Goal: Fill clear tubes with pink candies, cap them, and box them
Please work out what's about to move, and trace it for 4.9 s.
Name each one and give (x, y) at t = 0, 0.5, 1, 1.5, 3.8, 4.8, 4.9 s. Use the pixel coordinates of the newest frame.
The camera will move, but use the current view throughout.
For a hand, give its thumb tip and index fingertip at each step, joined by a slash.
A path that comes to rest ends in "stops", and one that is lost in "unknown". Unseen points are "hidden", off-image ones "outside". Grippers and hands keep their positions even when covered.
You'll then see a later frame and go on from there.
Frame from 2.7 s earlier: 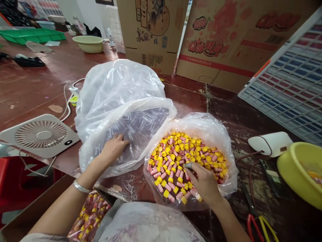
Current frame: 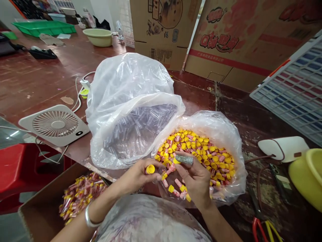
pink candy with yellow cap: (150, 169) (156, 165) (128, 134) (140, 155) hidden hidden hidden
pink candy with yellow cap: (174, 165) (166, 167) (156, 160) (147, 153) hidden hidden hidden
left hand: (163, 176)/(164, 170) (171, 174)/(170, 176) (128, 136)/(126, 136) (154, 161)/(151, 159) (126, 174)/(127, 172) (162, 170)/(164, 159) (166, 172)/(168, 165)
right hand: (177, 165)/(176, 157) (156, 181)/(166, 165) (177, 173)/(174, 176) (175, 168)/(174, 167) (190, 191)/(189, 189) (177, 157)/(178, 151) (174, 158)/(174, 153)

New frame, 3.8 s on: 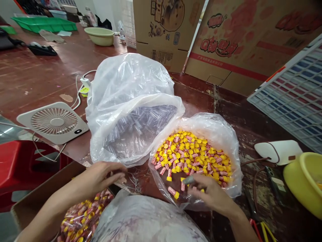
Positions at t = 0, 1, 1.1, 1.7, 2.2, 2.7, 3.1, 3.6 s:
pink candy with yellow cap: hidden (172, 156) (168, 158) (165, 159) (147, 122) (151, 165) (156, 168) (138, 146)
clear plastic tube: hidden (159, 163) (160, 164) (164, 166) hidden hidden hidden hidden
pink candy with yellow cap: hidden hidden hidden hidden hidden (177, 165) (167, 168) (144, 142)
left hand: (125, 173)/(126, 171) (161, 169)/(163, 158) (164, 172)/(167, 165) (171, 168)/(171, 161) (146, 121)/(153, 120) (157, 170)/(164, 168) (169, 175)/(166, 177) (142, 149)/(146, 147)
right hand: (188, 190)/(187, 189) (175, 157)/(177, 151) (173, 158)/(172, 153) (160, 171)/(167, 153) (179, 190)/(177, 187) (184, 168)/(181, 162) (163, 185)/(166, 164) (176, 173)/(176, 167)

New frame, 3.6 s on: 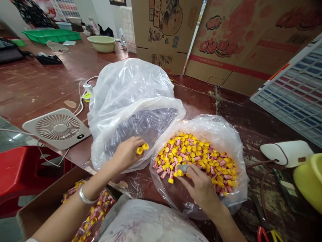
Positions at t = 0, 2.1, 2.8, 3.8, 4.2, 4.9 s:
pink candy with yellow cap: hidden hidden hidden hidden (190, 166) (157, 184)
right hand: (178, 178)/(178, 172) (257, 162)/(263, 169) unknown

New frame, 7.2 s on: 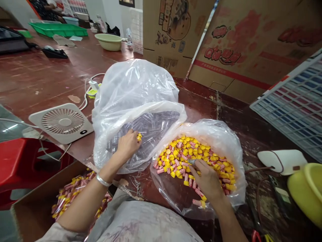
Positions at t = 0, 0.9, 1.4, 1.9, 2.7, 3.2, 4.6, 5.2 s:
pink candy with yellow cap: (139, 138) (152, 195) (141, 175) hidden hidden hidden hidden hidden
pink candy with yellow cap: (140, 135) (161, 189) (149, 172) hidden hidden hidden hidden hidden
pink candy with yellow cap: hidden (172, 170) (158, 174) hidden hidden hidden hidden hidden
clear plastic tube: hidden (171, 185) (157, 184) hidden hidden hidden hidden hidden
pink candy with yellow cap: hidden hidden hidden hidden (172, 174) (158, 174) (154, 182) (156, 172)
clear plastic tube: hidden hidden hidden hidden (147, 169) (156, 182) hidden hidden
pink candy with yellow cap: hidden hidden hidden hidden hidden hidden (175, 172) (163, 173)
left hand: (142, 140)/(139, 138) (167, 187)/(176, 180) (157, 180)/(159, 178) (77, 187)/(64, 197) (147, 174)/(149, 165) (163, 181)/(162, 177) (166, 191)/(167, 186) (171, 182)/(162, 180)
right hand: (190, 165)/(192, 170) (177, 165)/(173, 165) (147, 198)/(156, 171) (180, 181)/(179, 179) (176, 178)/(175, 169) (154, 188)/(157, 171) (179, 172)/(177, 165) (160, 194)/(167, 167)

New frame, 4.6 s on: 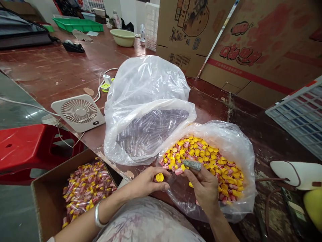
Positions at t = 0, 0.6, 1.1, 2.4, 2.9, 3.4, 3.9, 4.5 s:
pink candy with yellow cap: (159, 177) (162, 168) (153, 143) (143, 169) hidden hidden hidden hidden
pink candy with yellow cap: (181, 170) (169, 170) (157, 141) (151, 166) hidden hidden hidden hidden
left hand: (172, 187)/(172, 183) (177, 179)/(168, 176) (157, 147)/(154, 147) (161, 174)/(161, 174) (88, 177)/(77, 183) (134, 146)/(135, 146) (138, 143)/(136, 145) (152, 160)/(152, 155)
right hand: (186, 171)/(184, 163) (164, 189)/(173, 164) (177, 160)/(174, 162) (157, 183)/(163, 161) (182, 166)/(182, 163) (172, 170)/(169, 170) (180, 178)/(180, 175) (181, 163)/(185, 157)

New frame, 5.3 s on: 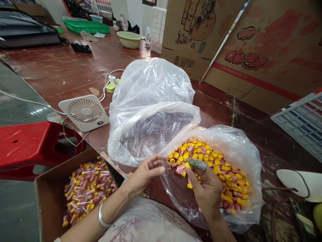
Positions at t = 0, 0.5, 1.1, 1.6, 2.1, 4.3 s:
pink candy with yellow cap: (183, 168) (175, 171) (152, 151) (145, 161) (163, 173) hidden
clear plastic tube: (165, 166) (170, 177) hidden hidden hidden hidden
pink candy with yellow cap: hidden hidden hidden (182, 169) (176, 171) hidden
clear plastic tube: hidden hidden hidden (158, 162) (174, 184) hidden
left hand: (167, 170)/(167, 160) (176, 181)/(176, 174) (151, 155)/(158, 153) (156, 164)/(159, 160) (180, 179)/(176, 182) unknown
right hand: (186, 170)/(189, 164) (173, 181)/(176, 166) (192, 173)/(195, 165) (187, 175)/(183, 171) (167, 188)/(174, 169) (188, 163)/(185, 163)

